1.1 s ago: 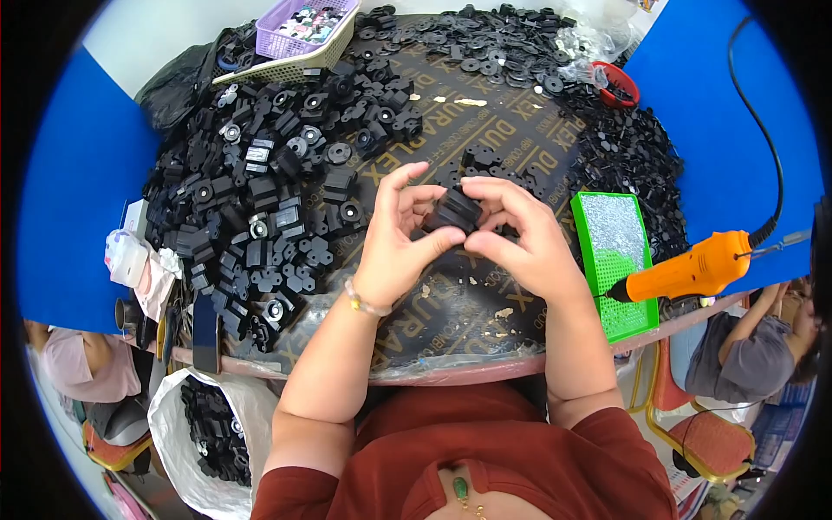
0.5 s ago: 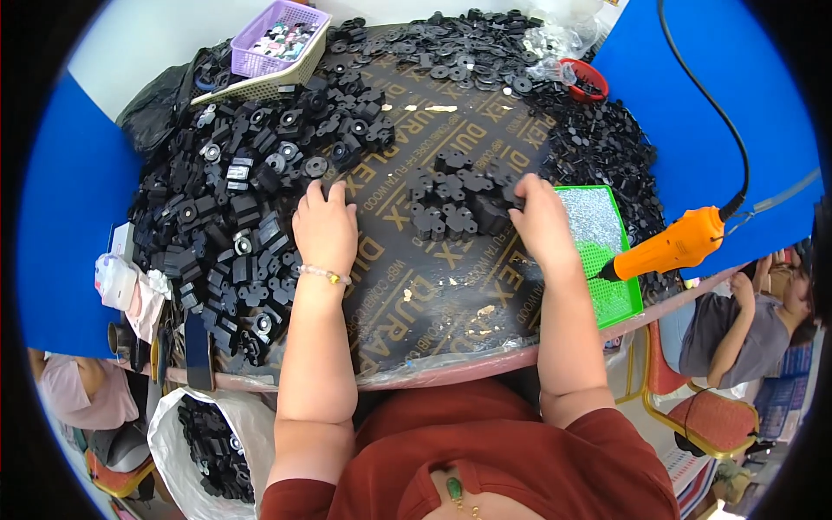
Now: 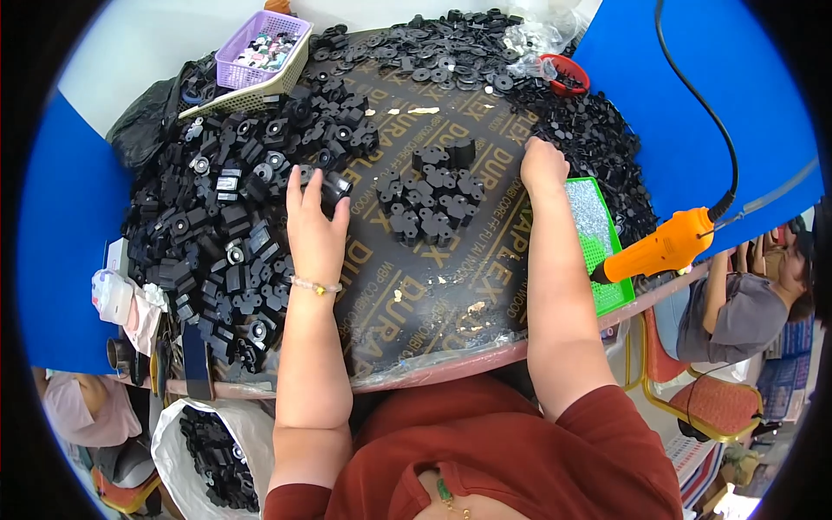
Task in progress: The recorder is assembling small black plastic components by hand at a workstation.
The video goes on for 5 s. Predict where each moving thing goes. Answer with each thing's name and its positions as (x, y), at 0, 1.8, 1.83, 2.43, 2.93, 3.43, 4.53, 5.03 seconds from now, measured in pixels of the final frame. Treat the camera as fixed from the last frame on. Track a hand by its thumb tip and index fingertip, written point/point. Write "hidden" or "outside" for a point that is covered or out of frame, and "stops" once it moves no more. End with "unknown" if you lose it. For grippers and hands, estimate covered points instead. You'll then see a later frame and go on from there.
black plastic housing: (333, 187) (377, 201) (376, 202) (391, 201) (390, 206) (403, 215) (489, 187) (474, 183)
black plastic housing: hidden hidden hidden (316, 238) (316, 238) (316, 238) hidden (350, 207)
flat black plastic insert: hidden (427, 158) (411, 159) (403, 198) (402, 206) (411, 213) hidden hidden
left hand: (339, 202)/(318, 174) (362, 205)/(362, 189) (362, 206)/(362, 190) (363, 195)/(382, 174) (376, 204)/(380, 177) (391, 213)/(394, 179) (338, 247)/(342, 204) (379, 216)/(347, 190)
right hand: (534, 153)/(532, 150) (446, 162)/(443, 148) (428, 178)/(424, 162) (416, 193)/(410, 179) (415, 205)/(410, 179) (422, 208)/(418, 182) (501, 213)/(496, 191) (512, 172)/(508, 168)

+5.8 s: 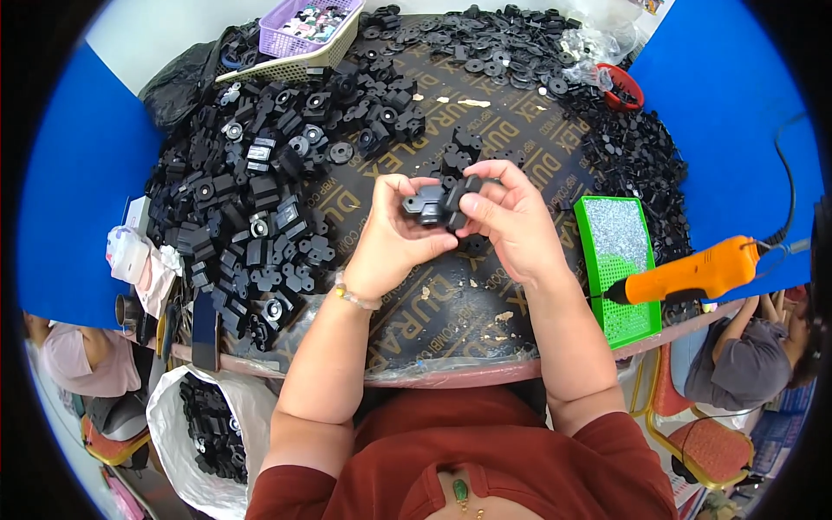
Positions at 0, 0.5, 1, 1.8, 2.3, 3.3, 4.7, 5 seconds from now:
black plastic housing: (426, 205) (433, 199) (446, 208) (525, 178) (525, 178) (525, 178) hidden hidden
black plastic housing: hidden hidden hidden hidden (381, 141) (378, 187) (461, 193) (463, 195)
left hand: (449, 234)/(417, 193) (433, 216)/(424, 173) (449, 233)/(444, 180) (401, 191)/(381, 154) (374, 157)/(370, 125) (383, 191)/(369, 165) (454, 212)/(449, 172) (456, 215)/(448, 176)
right hand: (465, 200)/(466, 175) (477, 192)/(471, 169) (473, 206)/(468, 173) (551, 200)/(548, 173) (595, 151)/(603, 142) (582, 159)/(589, 152) (501, 208)/(502, 179) (491, 216)/(500, 186)

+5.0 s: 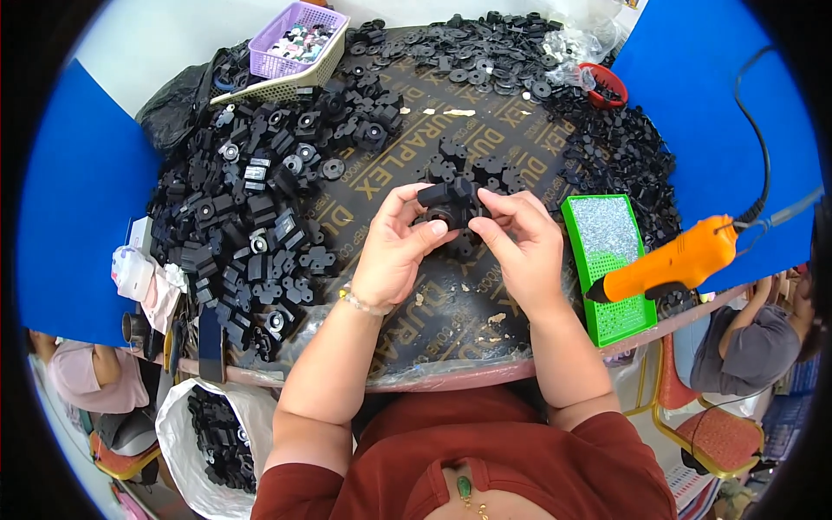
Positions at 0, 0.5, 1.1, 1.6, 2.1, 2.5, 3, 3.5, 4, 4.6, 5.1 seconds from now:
black plastic housing: (447, 204) (493, 220) (511, 197) hidden hidden hidden hidden hidden hidden hidden hidden
black plastic housing: hidden hidden (353, 243) (412, 213) (395, 214) (381, 205) (371, 218) (361, 210) stops
flat black plastic insert: hidden hidden hidden hidden (466, 196) (475, 200) (483, 197) (491, 194) (480, 195) (477, 200) (464, 221)
left hand: (442, 223)/(433, 187) (433, 263)/(435, 204) (345, 249)/(335, 223) (401, 205)/(410, 186) (407, 212)/(410, 192) (411, 216)/(391, 179) (375, 195)/(377, 199) (336, 221)/(309, 182) (409, 210)/(408, 198) (440, 255)/(422, 202) (436, 253)/(427, 208)
right hand: (475, 222)/(483, 193) (504, 222)/(503, 187) (534, 179)/(545, 163) (573, 163)/(574, 159) (471, 200)/(468, 171) (480, 203)/(476, 172) (490, 199)/(484, 170) (500, 195)/(494, 165) (484, 206)/(484, 182) (488, 201)/(486, 182) (476, 216)/(464, 197)

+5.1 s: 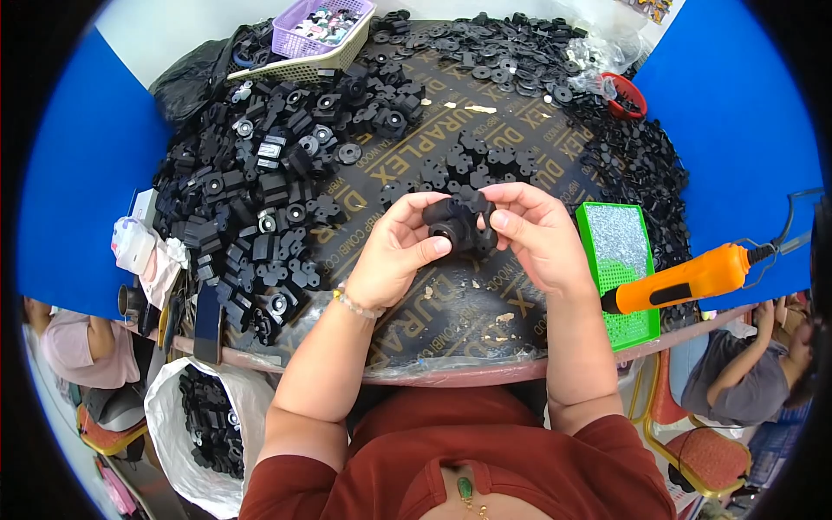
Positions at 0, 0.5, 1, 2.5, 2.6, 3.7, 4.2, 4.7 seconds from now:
black plastic housing: (451, 224) (460, 240) hidden hidden hidden hidden hidden hidden
black plastic housing: hidden hidden hidden (434, 191) (432, 191) (463, 213) (461, 214) (465, 223)
flat black plastic insert: hidden hidden hidden (577, 167) (576, 168) (489, 200) (491, 212) (484, 220)
left hand: (452, 245)/(445, 199) (450, 251)/(431, 203) (465, 256)/(437, 182) (428, 190)/(434, 182) (427, 190)/(434, 182) (448, 215)/(454, 186) (446, 212)/(452, 187) (452, 224)/(459, 196)
right hand: (495, 211)/(485, 191) (482, 247)/(458, 208) (561, 178)/(577, 164) (594, 167)/(592, 165) (593, 167)/(591, 164) (498, 206)/(493, 184) (498, 217)/(497, 188) (490, 229)/(486, 203)

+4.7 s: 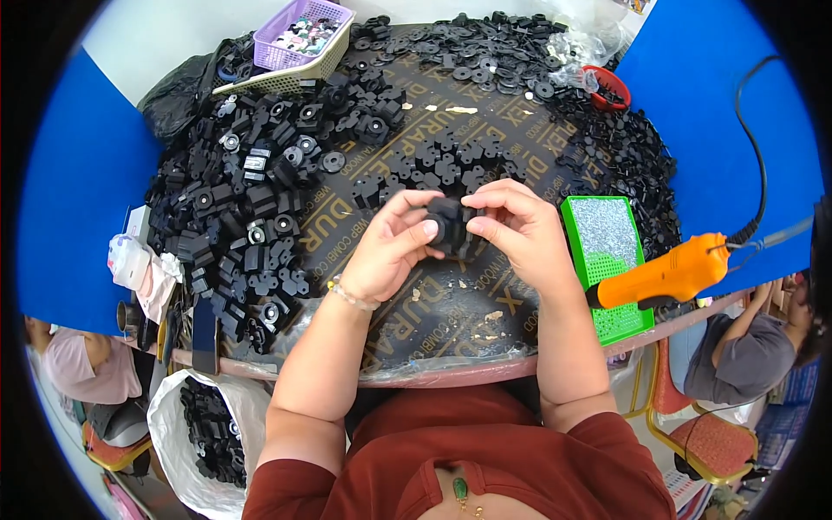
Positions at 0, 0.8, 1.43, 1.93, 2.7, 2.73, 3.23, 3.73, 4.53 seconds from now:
black plastic housing: (447, 224) (518, 184) hidden hidden hidden hidden hidden hidden hidden
black plastic housing: hidden hidden (376, 133) (420, 207) (432, 216) (431, 214) (418, 204) (427, 207) (545, 208)
flat black plastic insert: hidden hidden hidden (481, 162) (466, 212) (469, 210) (465, 197) (452, 200) hidden
left hand: (434, 225)/(441, 197) (429, 213)/(425, 189) (363, 142)/(364, 121) (414, 214)/(412, 190) (414, 215)/(424, 201) (414, 215)/(426, 201) (417, 221)/(406, 183) (435, 233)/(420, 189) (336, 195)/(314, 157)
right hand: (472, 228)/(467, 204) (539, 205)/(529, 183) (580, 145)/(579, 144) (483, 179)/(484, 144) (473, 212)/(474, 183) (475, 210)/(475, 183) (486, 199)/(486, 185) (479, 203)/(475, 197) (544, 229)/(554, 187)

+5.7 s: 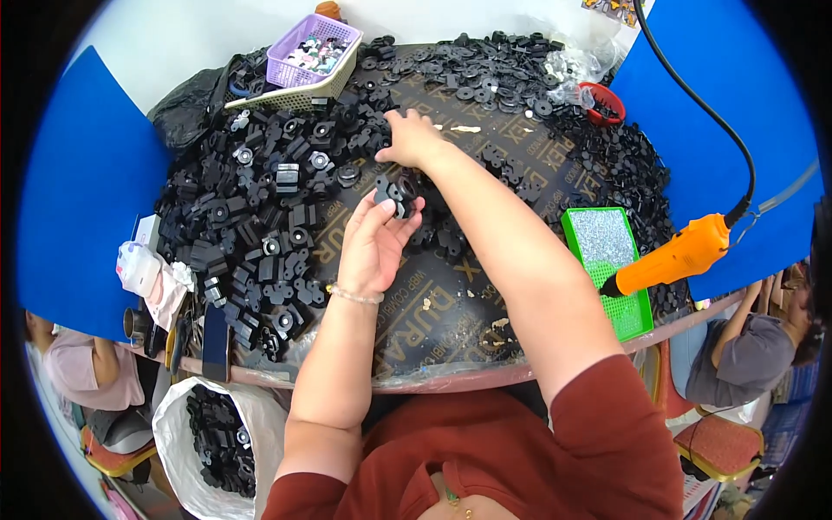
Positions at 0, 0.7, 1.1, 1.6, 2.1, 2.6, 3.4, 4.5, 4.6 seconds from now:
black plastic housing: (397, 194) (343, 184) (367, 192) (405, 202) (424, 219) (423, 212) (436, 218) (535, 211) (533, 209)
black plastic housing with metal bearing: hidden (441, 309) (453, 322) stops
flat black plastic insert: hidden hidden hidden (550, 164) (460, 223) (462, 209) (460, 215) hidden hidden
left hand: (390, 204)/(389, 185) (330, 194)/(342, 185) (358, 200)/(364, 188) (411, 215)/(395, 180) (420, 226)/(420, 191) (427, 225)/(419, 188) (438, 233)/(428, 192) (384, 187)/(383, 162) (322, 174)/(316, 150)
right hand: (381, 158)/(391, 120) (453, 321)/(447, 291) (574, 174)/(580, 175) (553, 153)/(545, 141) (471, 219)/(474, 189) (476, 214)/(479, 201) (475, 217)/(470, 209) (534, 231)/(550, 219) (531, 221)/(548, 204)

